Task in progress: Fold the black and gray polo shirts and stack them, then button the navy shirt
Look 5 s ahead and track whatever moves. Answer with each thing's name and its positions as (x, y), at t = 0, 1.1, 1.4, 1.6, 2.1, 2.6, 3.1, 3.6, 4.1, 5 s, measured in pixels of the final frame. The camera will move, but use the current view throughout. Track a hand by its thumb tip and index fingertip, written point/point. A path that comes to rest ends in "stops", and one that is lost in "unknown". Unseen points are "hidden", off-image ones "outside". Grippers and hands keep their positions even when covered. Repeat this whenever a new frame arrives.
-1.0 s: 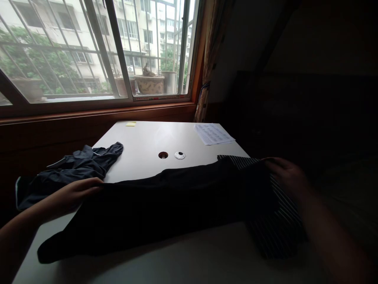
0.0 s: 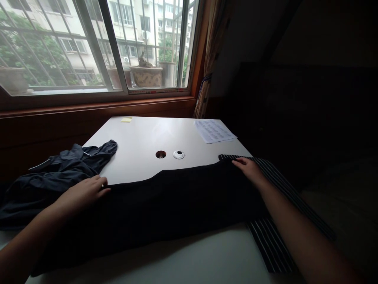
right hand: (233, 161)/(234, 160) (233, 170)/(236, 167) (239, 173)/(239, 173) (247, 163)/(247, 163) (251, 180)/(254, 181) (198, 176)/(195, 173) (162, 180)/(160, 178) (216, 171)/(215, 163) (243, 196)/(248, 200) (247, 199)/(246, 194)

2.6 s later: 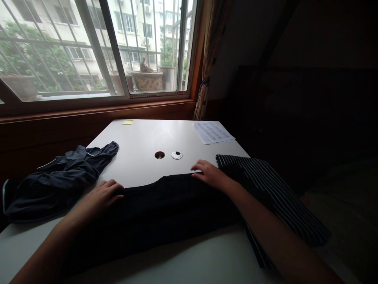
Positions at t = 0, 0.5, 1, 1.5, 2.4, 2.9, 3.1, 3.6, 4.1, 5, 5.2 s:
black polo shirt: (162, 211) (161, 213) (160, 212) (158, 214) (159, 212) (157, 213) (157, 213) (157, 213) (152, 216) (150, 216) (150, 213)
left hand: (123, 196)/(124, 191) (117, 190)/(114, 192) (113, 195)/(109, 196) (101, 193)/(98, 192) (193, 180)/(197, 168) (186, 213)/(193, 193) (169, 214)/(179, 195) (120, 195)/(127, 180) (89, 205)/(92, 198) (83, 200)/(91, 187) (101, 225)/(109, 204)
right hand: (193, 175)/(191, 172) (159, 179)/(157, 177) (212, 171)/(211, 163) (237, 195)/(242, 198) (241, 198)/(241, 193) (189, 189)/(187, 176) (193, 185)/(193, 171) (197, 182)/(200, 169) (145, 182)/(143, 175) (141, 182)/(137, 176) (113, 220)/(109, 202)

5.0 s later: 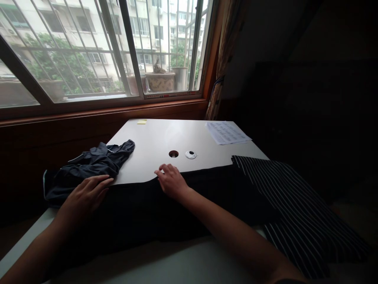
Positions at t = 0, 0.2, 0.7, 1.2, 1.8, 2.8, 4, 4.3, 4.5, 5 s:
left hand: (108, 192)/(114, 181) (124, 216)/(130, 197) (121, 215)/(126, 195) (121, 212)/(125, 192) (110, 220)/(122, 210) (112, 254)/(126, 244) (112, 215)/(110, 216) (113, 215)/(114, 216) (131, 212)/(137, 196) (129, 195)/(129, 181)
right hand: (159, 179)/(155, 173) (135, 213)/(131, 195) (137, 228)/(135, 202) (136, 253)/(120, 246) (144, 247)/(130, 236) (159, 244)/(145, 240) (162, 223)/(163, 221) (153, 230)/(149, 224) (142, 250)/(134, 230) (162, 209)/(157, 190)

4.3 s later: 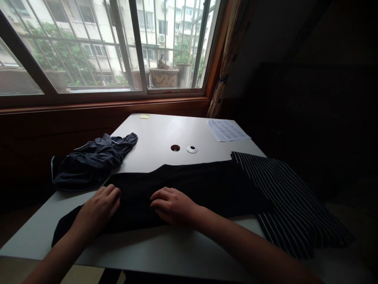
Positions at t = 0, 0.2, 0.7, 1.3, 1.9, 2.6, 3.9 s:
black polo shirt: (167, 197) (168, 197) (168, 197) (169, 197) (169, 197) (171, 196) (145, 201)
left hand: (119, 199)/(119, 200) (136, 197)/(140, 183) (132, 183)/(133, 170) (121, 178)/(122, 173) (123, 178)/(127, 167) (104, 207)/(110, 190) (98, 209)/(104, 196)
right hand: (156, 213)/(152, 208) (146, 229)/(139, 213) (164, 196)/(160, 180) (179, 186)/(176, 172) (221, 179)/(220, 168) (253, 192)/(255, 193) (193, 199)/(187, 181)

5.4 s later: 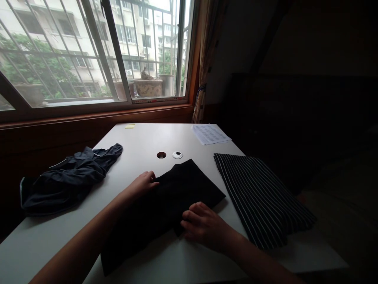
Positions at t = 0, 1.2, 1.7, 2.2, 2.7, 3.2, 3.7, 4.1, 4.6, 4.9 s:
black polo shirt: (158, 207) (157, 205) (147, 209) (148, 211) (149, 215) stops
left hand: (159, 183)/(156, 181) (157, 165)/(154, 157) (118, 178)/(120, 167) (117, 192)/(120, 182) (150, 216)/(154, 199) (150, 219)/(150, 201) (147, 215)/(144, 197) (180, 184)/(182, 172) (177, 176)/(179, 164) (178, 178)/(183, 168)
right hand: (186, 230)/(185, 226) (194, 211)/(191, 210) outside/(122, 275) outside/(128, 278) (157, 209)/(155, 194) (158, 212)/(154, 193) (176, 204)/(173, 185) (184, 229)/(176, 207) (198, 246)/(186, 218) (180, 242)/(170, 217)

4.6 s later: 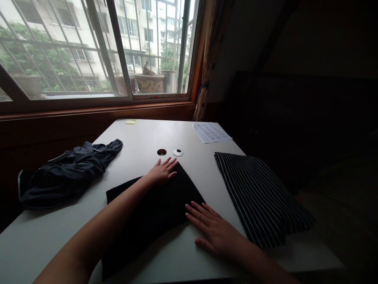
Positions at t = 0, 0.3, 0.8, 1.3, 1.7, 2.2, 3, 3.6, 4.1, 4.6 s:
black polo shirt: (149, 211) (149, 211) (149, 211) (149, 211) (149, 211) (149, 211) (149, 211) (149, 211) (148, 211) (170, 194)
right hand: (197, 243)/(186, 216) (180, 239)/(170, 214) (160, 271)/(145, 232) (152, 275)/(138, 250) outside/(141, 263) (184, 221)/(182, 196) (200, 233)/(192, 207) (201, 229)/(193, 206) (202, 202)/(198, 205) (199, 161)/(196, 163)

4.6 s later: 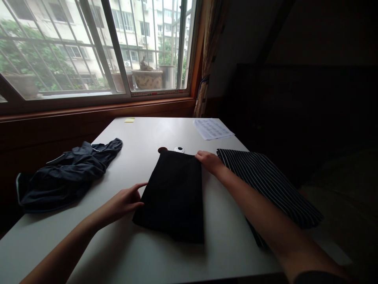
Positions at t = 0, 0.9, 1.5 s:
left hand: (144, 202)/(150, 184) (145, 213)/(148, 191) (143, 213)/(150, 193)
right hand: (201, 159)/(198, 161) (202, 218)/(200, 195) (205, 221)/(200, 210)

